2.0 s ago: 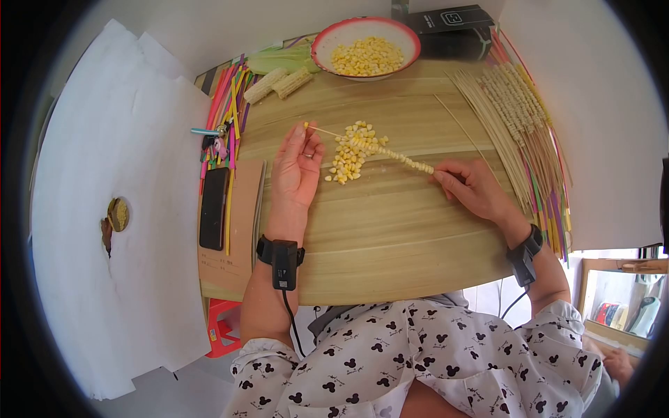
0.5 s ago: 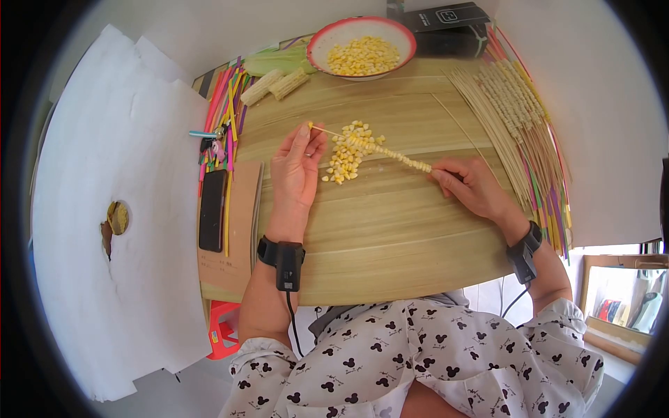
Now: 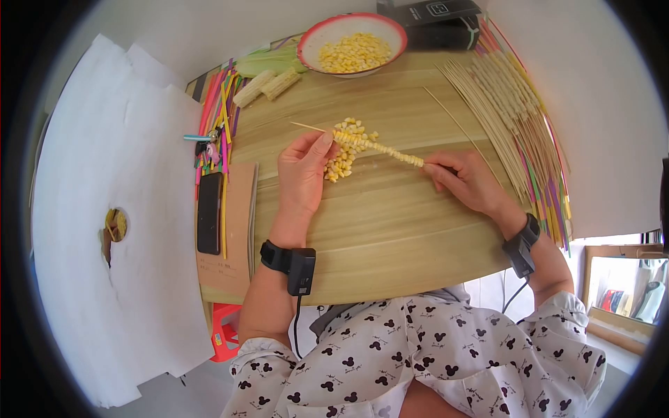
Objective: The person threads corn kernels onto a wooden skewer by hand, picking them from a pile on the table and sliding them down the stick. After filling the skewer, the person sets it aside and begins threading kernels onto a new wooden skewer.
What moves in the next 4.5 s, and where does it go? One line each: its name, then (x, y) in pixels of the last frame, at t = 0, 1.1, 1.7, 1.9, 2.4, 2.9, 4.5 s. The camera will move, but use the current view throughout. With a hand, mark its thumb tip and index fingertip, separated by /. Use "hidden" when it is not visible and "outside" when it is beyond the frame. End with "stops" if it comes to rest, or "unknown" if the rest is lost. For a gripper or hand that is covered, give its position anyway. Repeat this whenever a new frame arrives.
wooden skewer with corn kernels: (372, 145) (394, 121) (390, 130) (389, 132) (380, 142) (378, 146) hidden
left hand: (325, 138)/(327, 133) (337, 149)/(335, 138) (335, 153)/(333, 145) (332, 147)/(330, 144) (309, 134)/(306, 125) (304, 134)/(302, 125) (305, 138)/(303, 128)
right hand: (430, 169)/(429, 173) (439, 155)/(439, 161) (437, 160)/(437, 164) (438, 162)/(438, 164) (436, 166)/(436, 171) (435, 166)/(436, 171) unknown

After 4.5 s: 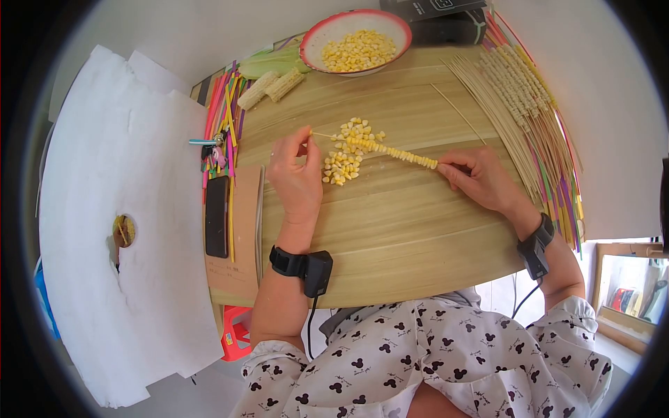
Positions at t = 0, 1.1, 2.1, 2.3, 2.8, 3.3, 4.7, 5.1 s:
yellow corn kernel: (311, 133) (347, 140) hidden hidden hidden hidden hidden hidden
yellow corn kernel: hidden hidden hidden (334, 142) (305, 130) stops
left hand: (309, 141)/(307, 130) (342, 151)/(342, 137) (331, 147)/(329, 139) (331, 148)/(329, 143) (303, 136)/(300, 127) stops

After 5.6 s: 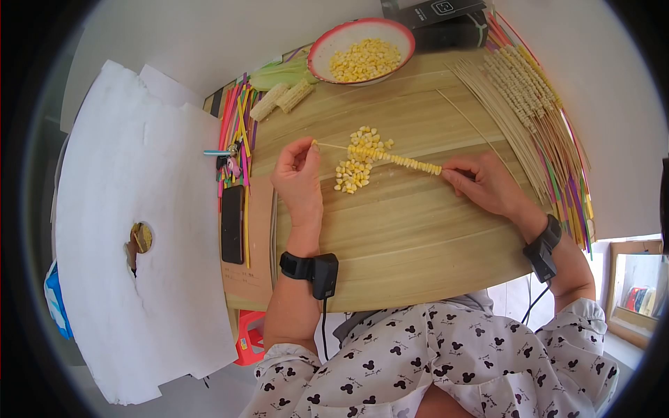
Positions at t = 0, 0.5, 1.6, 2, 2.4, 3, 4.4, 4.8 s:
wooden skewer with corn kernels: (389, 157) (388, 157) (387, 154) (388, 154) (389, 154) (389, 156) (398, 144) (397, 146)
yellow corn kernel: (315, 142) (315, 142) (312, 138) (313, 140) (315, 140) (329, 143) hidden hidden
left hand: (315, 147)/(308, 139) (313, 148)/(310, 140) (309, 144)/(309, 133) (304, 145)/(308, 139) (307, 144)/(310, 140) (321, 146)/(324, 144) (350, 165)/(346, 155) (352, 166)/(345, 161)

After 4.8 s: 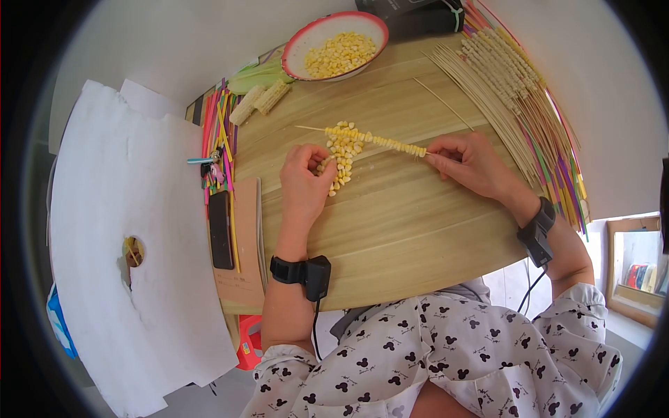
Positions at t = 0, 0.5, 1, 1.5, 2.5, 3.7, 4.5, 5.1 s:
yellow corn kernel: hidden (324, 151) (309, 145) (309, 146) (294, 142) (296, 143) (299, 141) (303, 140)
left hand: (331, 162)/(324, 158) (323, 155)/(321, 150) (305, 145)/(303, 141) (304, 148)/(304, 142) (294, 146)/(291, 137) (295, 149)/(293, 142) (298, 149)/(295, 140) (301, 151)/(301, 139)

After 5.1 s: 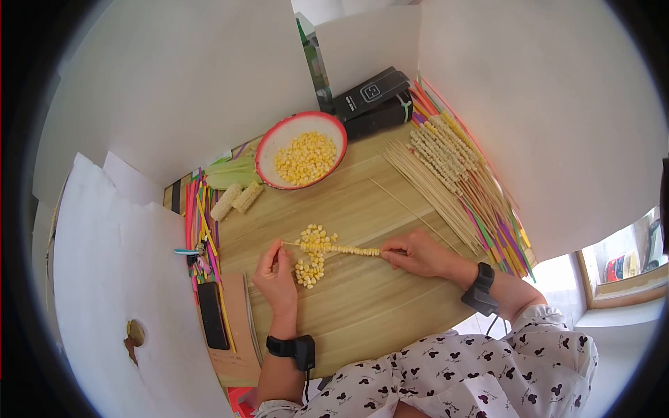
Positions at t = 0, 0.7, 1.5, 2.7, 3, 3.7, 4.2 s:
wooden skewer with corn kernels: (339, 249) (336, 247) (316, 229) (320, 248) stops
yellow corn kernel: (281, 242) (298, 244) hidden hidden hidden hidden hidden
left hand: (281, 251)/(279, 241) (295, 253)/(296, 242) (282, 253)/(276, 240) (261, 247)/(258, 241) stops
right hand: (387, 255)/(386, 256) (381, 255)/(382, 258) (361, 240)/(364, 242) (369, 251)/(370, 251) stops

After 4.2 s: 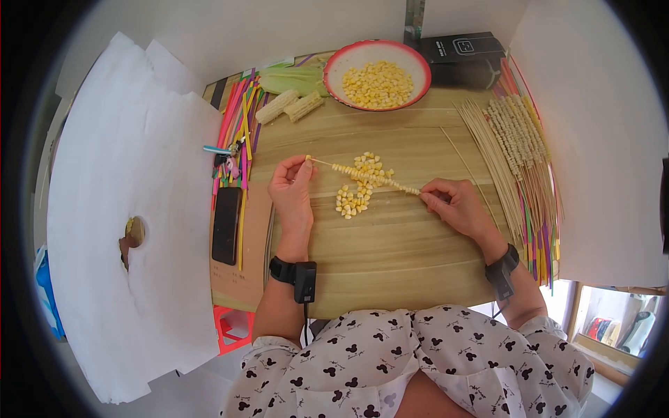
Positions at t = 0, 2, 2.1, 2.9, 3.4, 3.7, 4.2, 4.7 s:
wooden skewer with corn kernels: (374, 179) (375, 178) (375, 178) (374, 178) (375, 179) (375, 177) (377, 177) (389, 161)
yellow corn kernel: (308, 158) (309, 159) (308, 158) (311, 157) (316, 158) (329, 161) (334, 161) hidden
left hand: (307, 162)/(303, 156) (311, 164)/(305, 159) (311, 164)/(305, 158) (310, 164)/(305, 159) (314, 165)/(311, 158) (327, 168)/(324, 160) (330, 170)/(330, 161) (349, 182)/(350, 171)
right hand: (425, 197)/(426, 199) (427, 198)/(427, 199) (426, 198)/(426, 200) (426, 198)/(426, 200) (426, 198)/(427, 200) (425, 197)/(426, 200) (427, 196)/(427, 199) (435, 187)/(434, 190)

